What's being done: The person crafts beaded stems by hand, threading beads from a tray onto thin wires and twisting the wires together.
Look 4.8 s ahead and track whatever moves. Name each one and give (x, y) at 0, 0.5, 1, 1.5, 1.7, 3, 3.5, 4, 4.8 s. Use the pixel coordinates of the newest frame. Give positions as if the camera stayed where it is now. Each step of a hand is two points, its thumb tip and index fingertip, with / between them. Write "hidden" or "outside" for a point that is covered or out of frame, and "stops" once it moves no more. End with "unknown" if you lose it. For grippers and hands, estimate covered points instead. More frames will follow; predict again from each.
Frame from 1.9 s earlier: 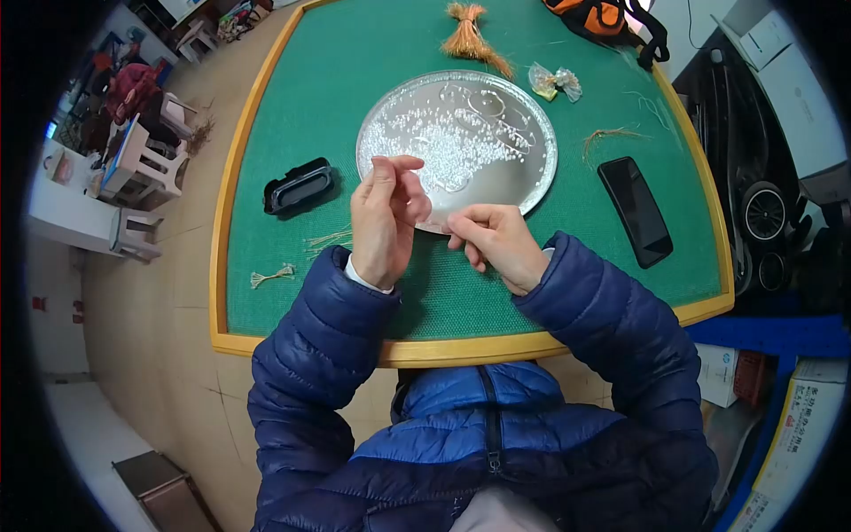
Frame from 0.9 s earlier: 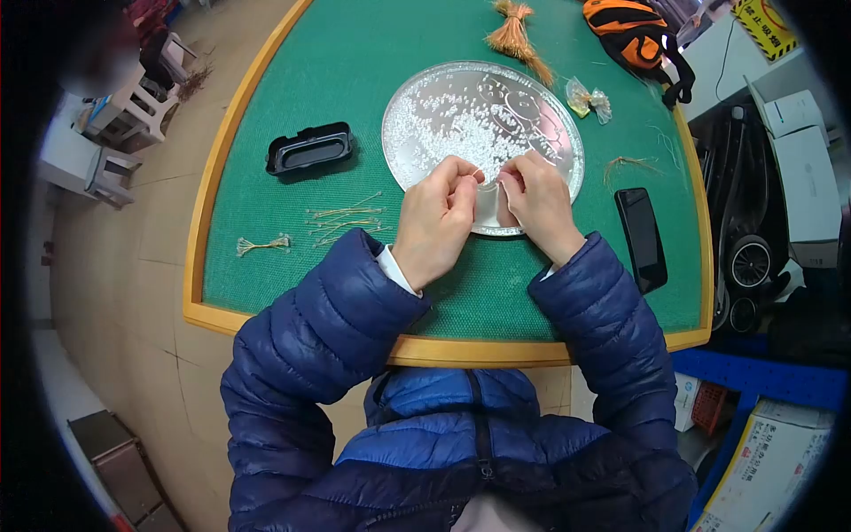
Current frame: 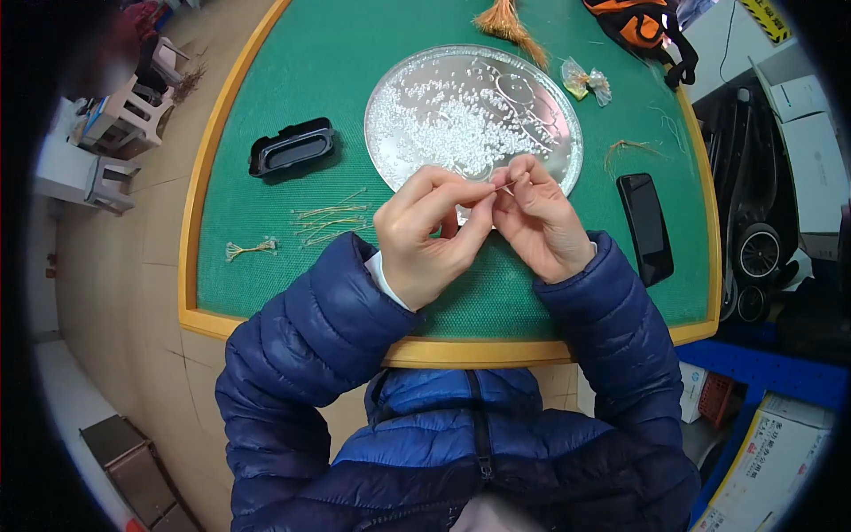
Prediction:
single thin gold wire: (503, 188) (504, 188) (497, 175) (490, 184) (484, 175) (516, 181) (509, 175) (496, 174) (486, 180)
left hand: (484, 205)/(491, 195) (484, 203)/(491, 192) (479, 184)/(484, 180) (479, 186)/(489, 194) (481, 181)/(492, 185) (499, 207)/(506, 196) (483, 207)/(490, 196) (480, 194)/(485, 182) (475, 192)/(481, 192)
right hand: (526, 182)/(518, 171) (524, 182)/(515, 173) (516, 181)/(507, 163) (495, 189)/(488, 176) (503, 181)/(496, 170) (532, 164)/(529, 150) (536, 170)/(535, 153) (531, 188)/(520, 171) (521, 190)/(514, 175)

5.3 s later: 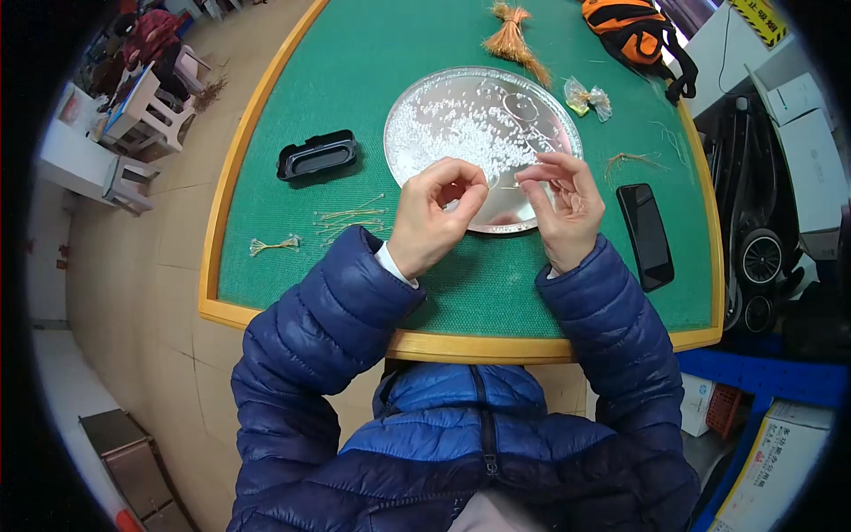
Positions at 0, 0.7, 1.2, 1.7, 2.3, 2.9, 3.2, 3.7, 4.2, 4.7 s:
single thin gold wire: (492, 188) (493, 185) (496, 190) (494, 189) (495, 190) (502, 194) (510, 212) (508, 212) (502, 206) (502, 200)
left hand: (479, 194)/(482, 187) (467, 193)/(485, 188) (465, 200)/(485, 196) (465, 201)/(482, 195) (467, 202)/(484, 197) (473, 211)/(485, 207) (494, 225)/(497, 222) (500, 219)/(501, 216) (493, 212)/(497, 207) (491, 207)/(496, 201)
right hand: (525, 186)/(534, 160) (518, 197)/(510, 170) (519, 196)/(512, 171) (522, 197)/(512, 172) (518, 200)/(510, 172) (517, 203)/(522, 166) (520, 195)/(538, 166) (538, 197)/(531, 171) (517, 196)/(534, 162) (518, 195)/(530, 160)

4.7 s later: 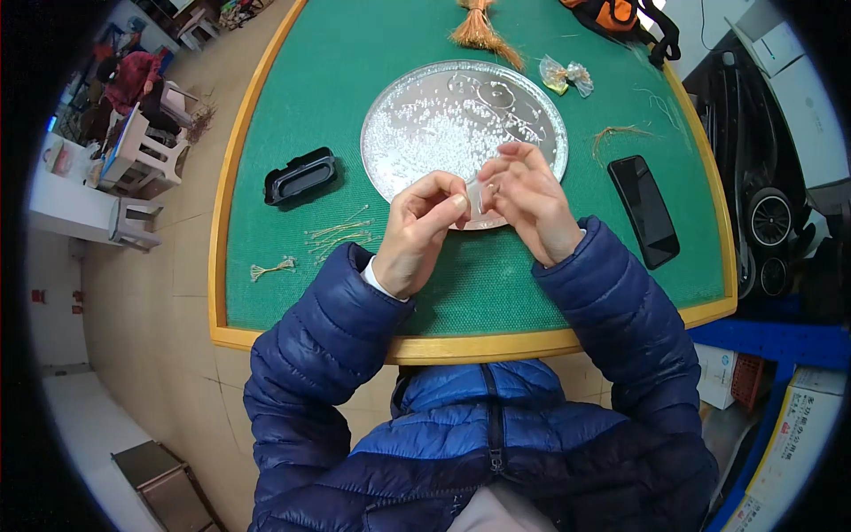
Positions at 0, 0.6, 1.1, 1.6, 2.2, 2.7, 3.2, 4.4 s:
single thin gold wire: (476, 197) (485, 210) (475, 201) (344, 224) hidden hidden hidden hidden
bunch of bead-tipped gold wires: (339, 234) (339, 234) (339, 234) (339, 234) (339, 234) (342, 236) (397, 234) (471, 251)
left hand: (463, 207)/(468, 200) (475, 216)/(479, 212) (467, 213)/(468, 209) (333, 230)/(333, 224) (335, 243)/(329, 219) (337, 240)/(335, 233) (405, 237)/(407, 240) (463, 268)/(480, 256)
right hand: (493, 189)/(503, 150) (497, 192)/(508, 163) (513, 183)/(519, 158) (524, 176)/(531, 155) (521, 197)/(538, 174) (510, 210)/(528, 185) (448, 258)/(441, 231) (466, 261)/(460, 254)

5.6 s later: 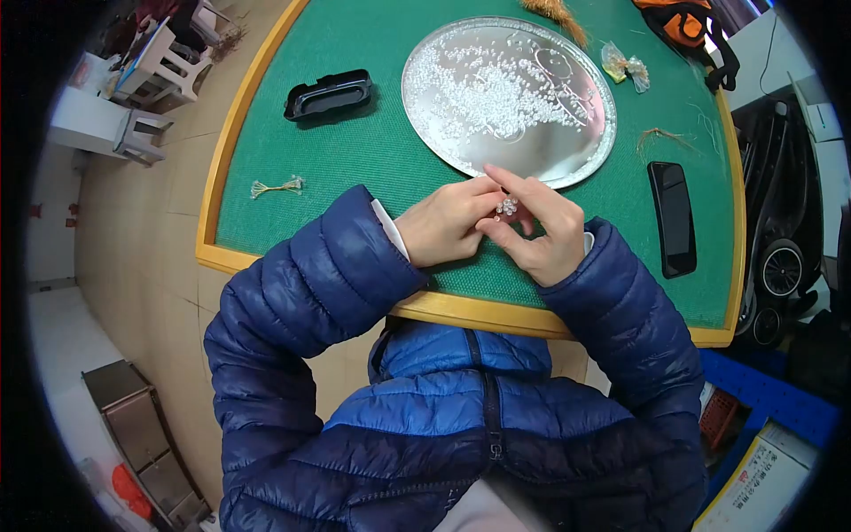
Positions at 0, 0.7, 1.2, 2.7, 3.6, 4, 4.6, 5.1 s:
bunch of bead-tipped gold wires: (503, 209) (503, 219) (503, 222) (500, 184) (495, 190) (494, 204) (499, 192) (496, 223)
left hand: (485, 227)/(503, 219) (482, 226)/(500, 215) (483, 225)/(501, 214) (488, 191)/(488, 204) (479, 202)/(485, 197) (478, 206)/(480, 207) (485, 209)/(492, 192) (475, 215)/(490, 213)
right hand: (488, 224)/(488, 173) (494, 222)/(489, 198) (494, 228)/(487, 204) (508, 190)/(506, 179) (513, 200)/(511, 199) (505, 223)/(505, 228) (521, 198)/(516, 196) (508, 224)/(505, 220)

